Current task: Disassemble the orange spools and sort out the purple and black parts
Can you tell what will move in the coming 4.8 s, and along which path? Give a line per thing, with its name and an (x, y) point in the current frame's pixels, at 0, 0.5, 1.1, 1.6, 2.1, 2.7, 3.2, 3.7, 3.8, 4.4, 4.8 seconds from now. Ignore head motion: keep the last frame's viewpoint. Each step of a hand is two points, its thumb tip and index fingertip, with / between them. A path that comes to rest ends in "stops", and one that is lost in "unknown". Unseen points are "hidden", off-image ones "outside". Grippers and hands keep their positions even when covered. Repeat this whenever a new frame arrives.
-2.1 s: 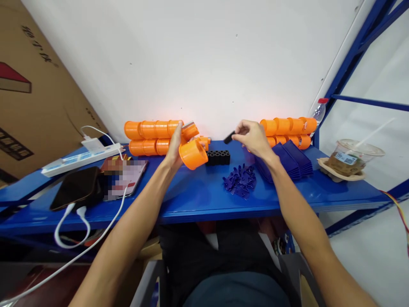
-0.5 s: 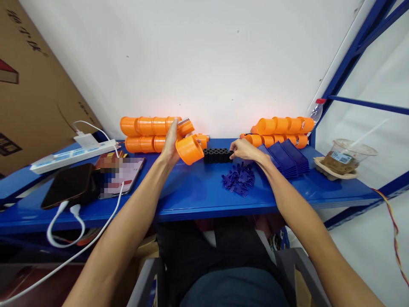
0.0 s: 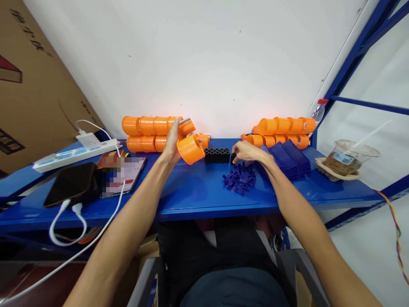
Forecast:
orange spool: (190, 147) (190, 147) (190, 146) (191, 146) (203, 120) (191, 121) (189, 124) stops
orange spool: (268, 126) (268, 126) (268, 126) (268, 126) (268, 126) (268, 126) (268, 126) (268, 126) (268, 126) (266, 127) (249, 114)
left hand: (178, 116)/(190, 122) (178, 116)/(189, 123) (179, 115)/(190, 122) (179, 114)/(189, 122) (186, 114)/(191, 129) (230, 157)/(223, 159) (228, 155)/(222, 158) (225, 154)/(219, 159) (224, 152)/(217, 158) (216, 146)/(207, 154) (206, 130)/(202, 136)
right hand: (234, 163)/(232, 159) (233, 164)/(237, 163) (231, 165)/(234, 164) (235, 146)/(232, 142) (204, 138)/(197, 112) (192, 127)/(191, 116) (190, 130)/(190, 116) (212, 112)/(215, 102) (234, 113)/(233, 104) (271, 134)/(261, 127) (254, 124)/(248, 108)

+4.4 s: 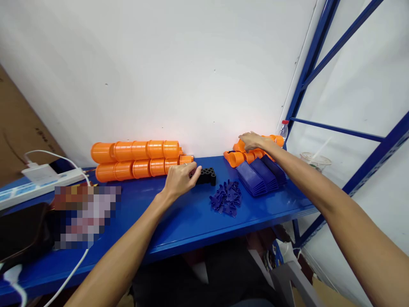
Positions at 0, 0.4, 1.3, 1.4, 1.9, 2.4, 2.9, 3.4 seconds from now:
orange spool: (245, 144) (228, 134) (188, 182) (189, 184) (180, 178) (182, 180) (190, 186) (179, 171)
black tube: hidden hidden (189, 152) (192, 154) (183, 148) (183, 152) (194, 157) (207, 150)
small purple clip: hidden hidden (194, 153) (197, 155) (223, 159) (222, 192) hidden hidden
left hand: (200, 167)/(191, 176) (190, 152)/(185, 159) (186, 148)/(192, 156) (190, 151)/(191, 159) (175, 144)/(183, 151) (179, 148)/(189, 154) (191, 152)/(197, 160) (168, 144)/(181, 151)
right hand: (250, 150)/(241, 145) (234, 143)/(227, 130) (194, 158)/(196, 156) (196, 157)/(196, 156) (220, 154)/(227, 159) (223, 195)/(228, 190) (202, 158)/(202, 159) (208, 151)/(209, 151)

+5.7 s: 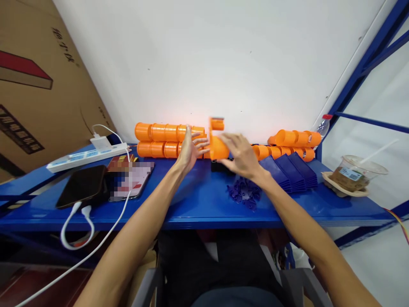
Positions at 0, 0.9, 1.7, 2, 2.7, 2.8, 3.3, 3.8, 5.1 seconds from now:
orange spool: (261, 152) (261, 152) (261, 152) (249, 153) (209, 156) (204, 161) (213, 170) (205, 163) (213, 172)
black tube: hidden hidden hidden hidden (205, 132) (205, 133) (218, 141) (209, 137) (219, 144)
small purple clip: hidden hidden hidden hidden (212, 133) (209, 135) (222, 144) (250, 150) hidden
left hand: (187, 124)/(200, 132) (178, 125)/(189, 133) (182, 126)/(191, 134) (185, 130)/(192, 135) (201, 124)/(209, 135) (204, 127)/(208, 136) (216, 137)/(218, 146) (203, 132)/(209, 139) (218, 141)/(219, 147)
right hand: (220, 158)/(212, 139) (222, 157)/(220, 145) (262, 146)/(255, 140) unknown

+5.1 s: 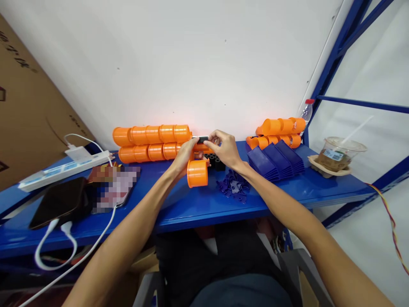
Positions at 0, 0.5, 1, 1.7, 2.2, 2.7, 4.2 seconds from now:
orange spool: (197, 169) (179, 150) (181, 151) (182, 151) (184, 153) hidden (221, 146)
black tube: (203, 140) (210, 158) (213, 157) (214, 157) hidden hidden hidden
left hand: (201, 137)/(203, 143) (161, 123)/(174, 125) (165, 120)/(178, 126) (165, 121)/(179, 126) (170, 122)/(180, 129) (160, 122)/(176, 130) (167, 127)/(178, 133)
right hand: (204, 142)/(207, 143) (213, 150)/(213, 149) (211, 162)/(212, 161) (213, 162)/(212, 161) (211, 156)/(193, 138) unknown

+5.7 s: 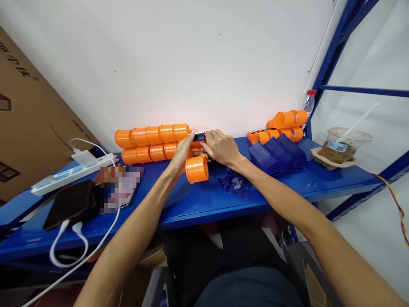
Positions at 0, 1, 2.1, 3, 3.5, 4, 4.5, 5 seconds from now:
orange spool: (197, 165) (181, 159) (188, 160) (190, 161) (175, 148) (176, 148) stops
black tube: (199, 136) (184, 130) (190, 134) (209, 127) (206, 155) (210, 156) (210, 156) hidden
small purple clip: (204, 138) (236, 120) hidden hidden hidden hidden hidden hidden
left hand: (197, 131)/(200, 138) (178, 127)/(185, 130) (185, 131)/(194, 135) (183, 128)/(196, 135) (158, 120)/(176, 127) (160, 122)/(174, 127) (159, 125)/(172, 126) (158, 122)/(174, 126)
right hand: (201, 142)/(206, 139) (232, 117)/(231, 122) (228, 162)/(230, 158) (209, 132)/(209, 130) (203, 158)/(203, 157) (208, 161)/(207, 160) (208, 161)/(207, 160) (212, 149)/(198, 137)

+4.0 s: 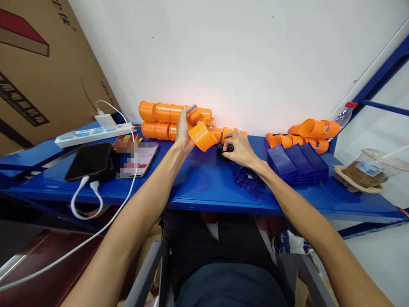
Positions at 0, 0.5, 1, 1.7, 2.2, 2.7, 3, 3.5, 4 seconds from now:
orange spool: (201, 132) (202, 133) (202, 133) (240, 117) (224, 116) stops
left hand: (189, 102)/(201, 111) (187, 106)/(199, 110) (188, 102)/(201, 110) (188, 99)/(200, 114) (177, 101)/(189, 113) (182, 104)/(191, 114) (185, 107)/(191, 115) (185, 110)/(193, 116) (186, 112)/(192, 117)
right hand: (225, 153)/(225, 152) (226, 153)/(225, 152) (235, 142)/(224, 127) (236, 135)/(238, 105) (227, 126)/(227, 108) (222, 125)/(222, 109) (218, 127)/(219, 109) (221, 126)/(217, 114) (232, 120)/(232, 101)

